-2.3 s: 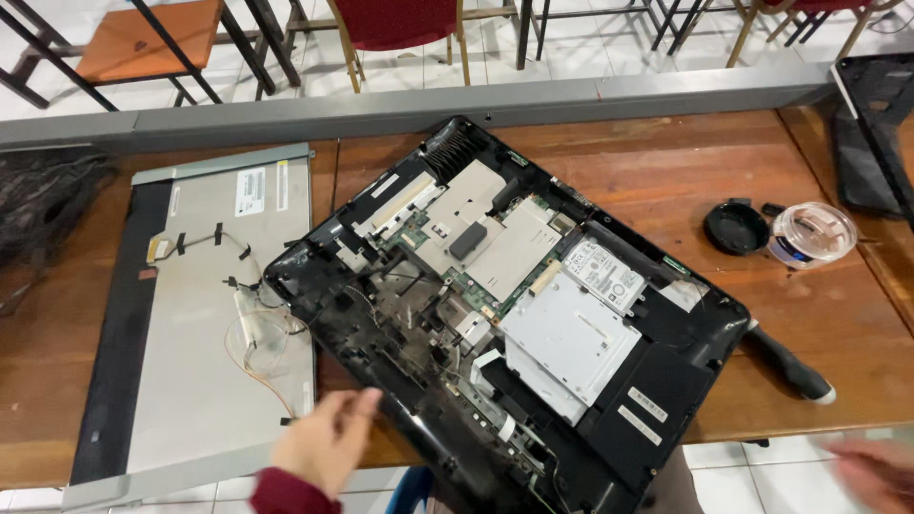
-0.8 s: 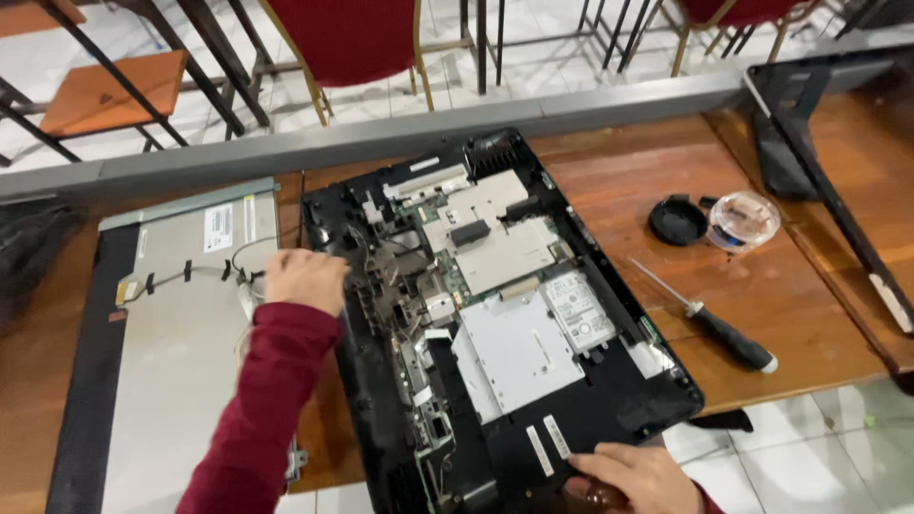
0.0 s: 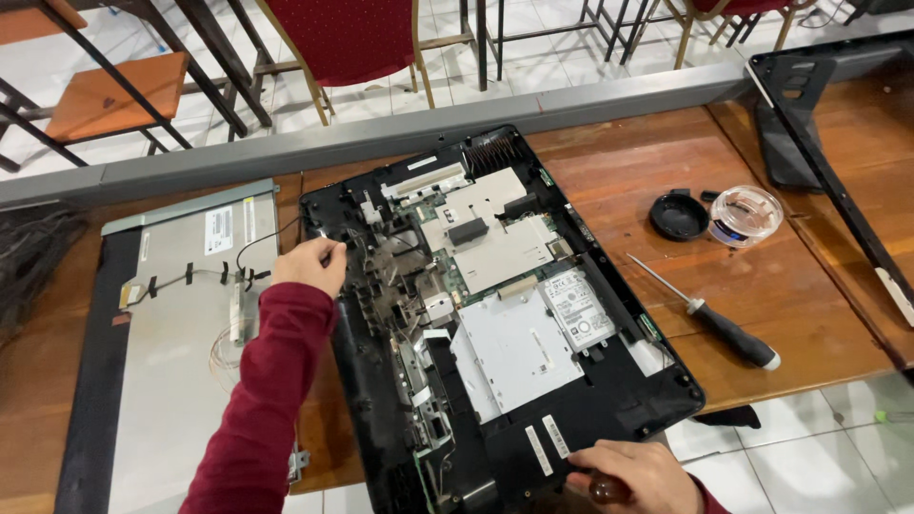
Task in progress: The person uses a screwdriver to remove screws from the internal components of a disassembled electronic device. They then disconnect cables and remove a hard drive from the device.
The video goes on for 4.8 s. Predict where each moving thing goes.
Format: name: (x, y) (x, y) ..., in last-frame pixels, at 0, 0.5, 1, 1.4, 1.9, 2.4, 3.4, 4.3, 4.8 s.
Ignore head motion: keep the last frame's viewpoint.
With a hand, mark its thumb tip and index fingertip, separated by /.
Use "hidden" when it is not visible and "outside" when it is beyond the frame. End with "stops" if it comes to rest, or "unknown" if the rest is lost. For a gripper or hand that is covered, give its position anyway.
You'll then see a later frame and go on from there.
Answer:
open black computer chassis: (496, 314) (473, 304) stops
orange-handled screwdriver: (611, 490) (493, 280) (406, 257) (429, 235) (411, 211) (401, 206) (490, 182) (835, 363) (689, 409)
left hand: (341, 245)/(342, 256) (346, 254)/(347, 255) (357, 252)/(359, 252) (352, 250)/(354, 245) (358, 241)/(360, 227) (368, 249)/(366, 248) (341, 255)/(340, 242) (385, 350)/(377, 313) (467, 470)/(482, 433)
right hand: (570, 485)/(575, 461) (443, 289)/(461, 285) (406, 263)/(405, 255) (415, 246)/(408, 229) (392, 233)/(400, 228) (395, 228)/(397, 229) (472, 193)/(462, 170) outside/(904, 387) (740, 481)/(722, 428)

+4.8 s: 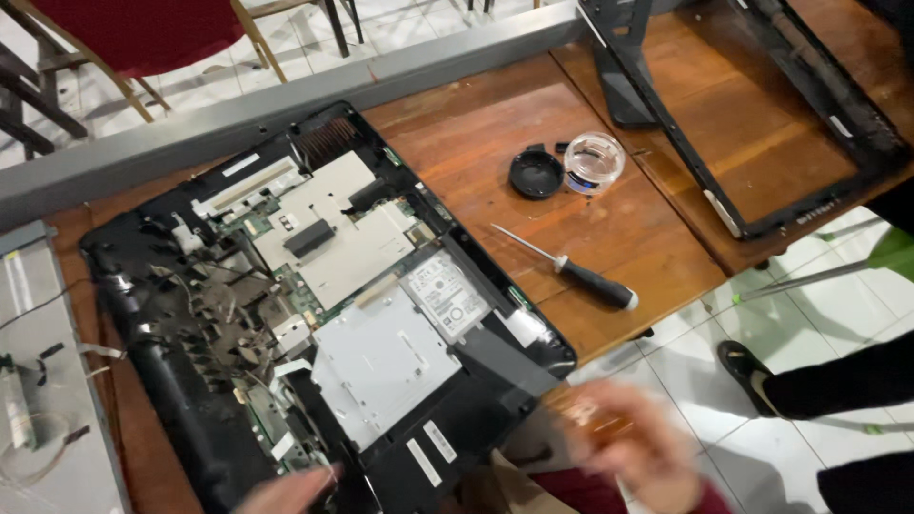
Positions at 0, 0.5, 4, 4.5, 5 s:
orange-handled screwdriver: (550, 393) (272, 383) (544, 223) stops
black-handled screwdriver: (571, 270) (571, 270) (576, 381) (584, 377) (571, 375)
left hand: (374, 492)/(386, 445) (333, 435)/(357, 416) unknown
right hand: (601, 458)/(582, 403) (606, 359)/(584, 331) (585, 400)/(589, 382) (593, 400)/(596, 382) (583, 398)/(587, 375)

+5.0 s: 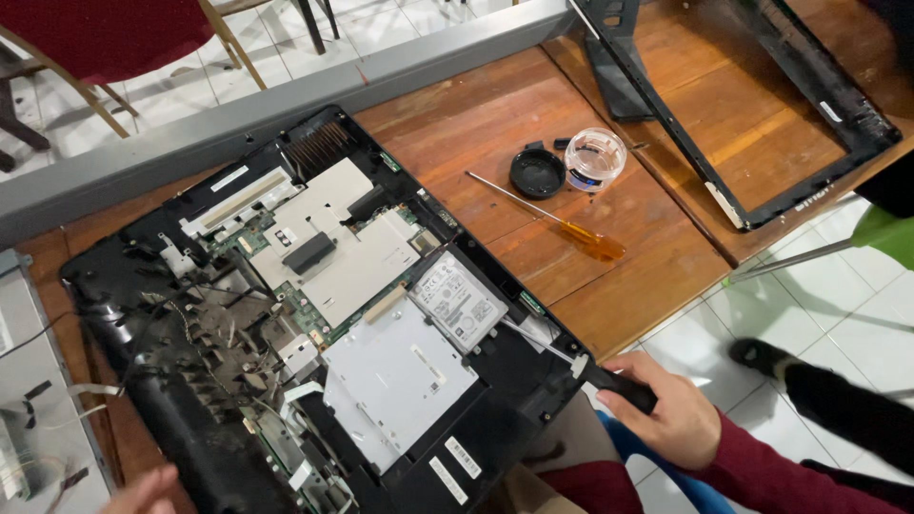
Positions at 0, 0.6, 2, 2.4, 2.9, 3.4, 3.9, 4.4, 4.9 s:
black-handled screwdriver: (588, 371) (570, 381) (542, 258) (575, 271) stops
hard drive: (457, 301) (454, 315) (237, 371) (250, 373) (258, 370) (272, 361) (321, 357) stops
left hand: (166, 507)/(170, 453) (449, 292)/(477, 279) (216, 406)/(209, 382) (227, 401)/(218, 388) (235, 398)/(233, 386) (243, 393)/(242, 371) (287, 370)/(282, 368) stops
right hand: (604, 395)/(605, 371) (585, 411)/(590, 381) (529, 298)/(537, 286) (476, 286)/(491, 276) (478, 285)/(491, 257) (514, 283)/(518, 257) (539, 303)/(529, 281) stops

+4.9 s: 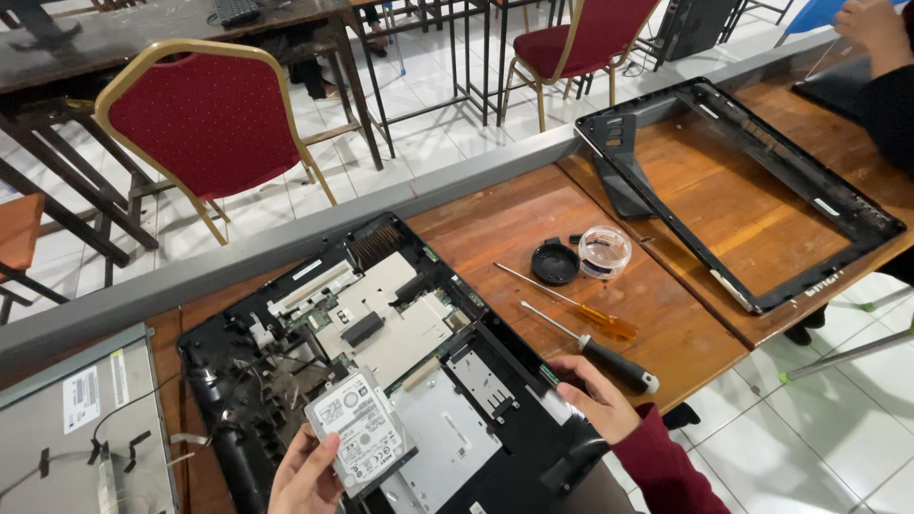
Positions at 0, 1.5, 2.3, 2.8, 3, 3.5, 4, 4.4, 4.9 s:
hard drive: (360, 428) (471, 438) (451, 430) (452, 431) (455, 421) (456, 421) (457, 429) (452, 434) (460, 424)
left hand: (333, 432)/(332, 429) (460, 465)/(453, 447) (448, 434)/(452, 415) (441, 434)/(453, 419) (428, 431)/(440, 415) (428, 431)/(441, 417) (443, 437)/(450, 424) (440, 436)/(450, 422) (437, 437)/(446, 456)
right hand: (560, 384)/(547, 363) (511, 449)/(501, 436) (475, 425)/(474, 418) (475, 421)/(479, 425) (480, 411)/(475, 407) (479, 415)/(486, 429) (478, 425)/(491, 438) (476, 428)/(476, 427) (485, 422)/(474, 422)

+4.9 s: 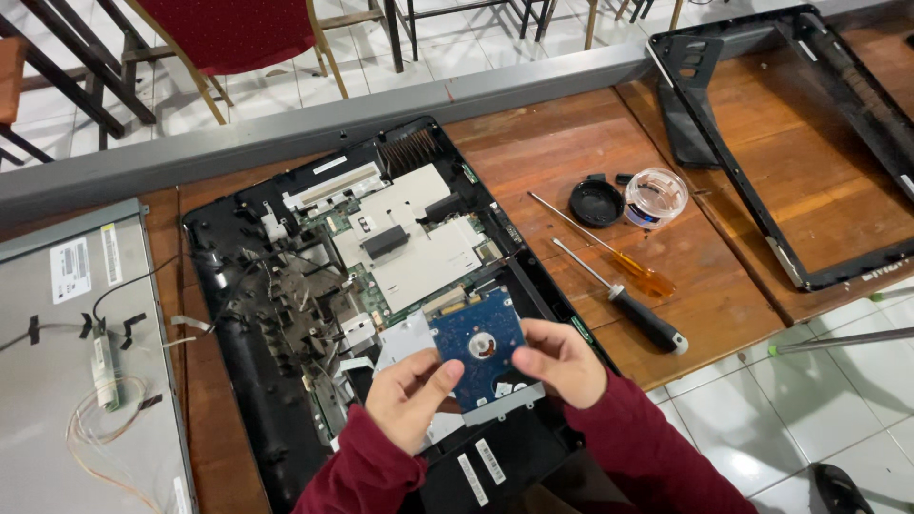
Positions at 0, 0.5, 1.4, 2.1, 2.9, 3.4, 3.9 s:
orange-handled screwdriver: (610, 248) (610, 248) (610, 248) (610, 248) (610, 249) (688, 239) hidden
hard drive: (483, 353) (483, 352) (477, 364) (458, 359) stops
left hand: (458, 362)/(463, 381) (457, 366)/(466, 377) (473, 387)/(492, 357) (426, 350)/(483, 344) (437, 347)/(487, 344) stops
right hand: (512, 354)/(498, 352) (508, 363)/(493, 359) (504, 385)/(486, 371) (682, 305)/(693, 281) (659, 292)/(661, 276) (747, 282)/(750, 264) unknown

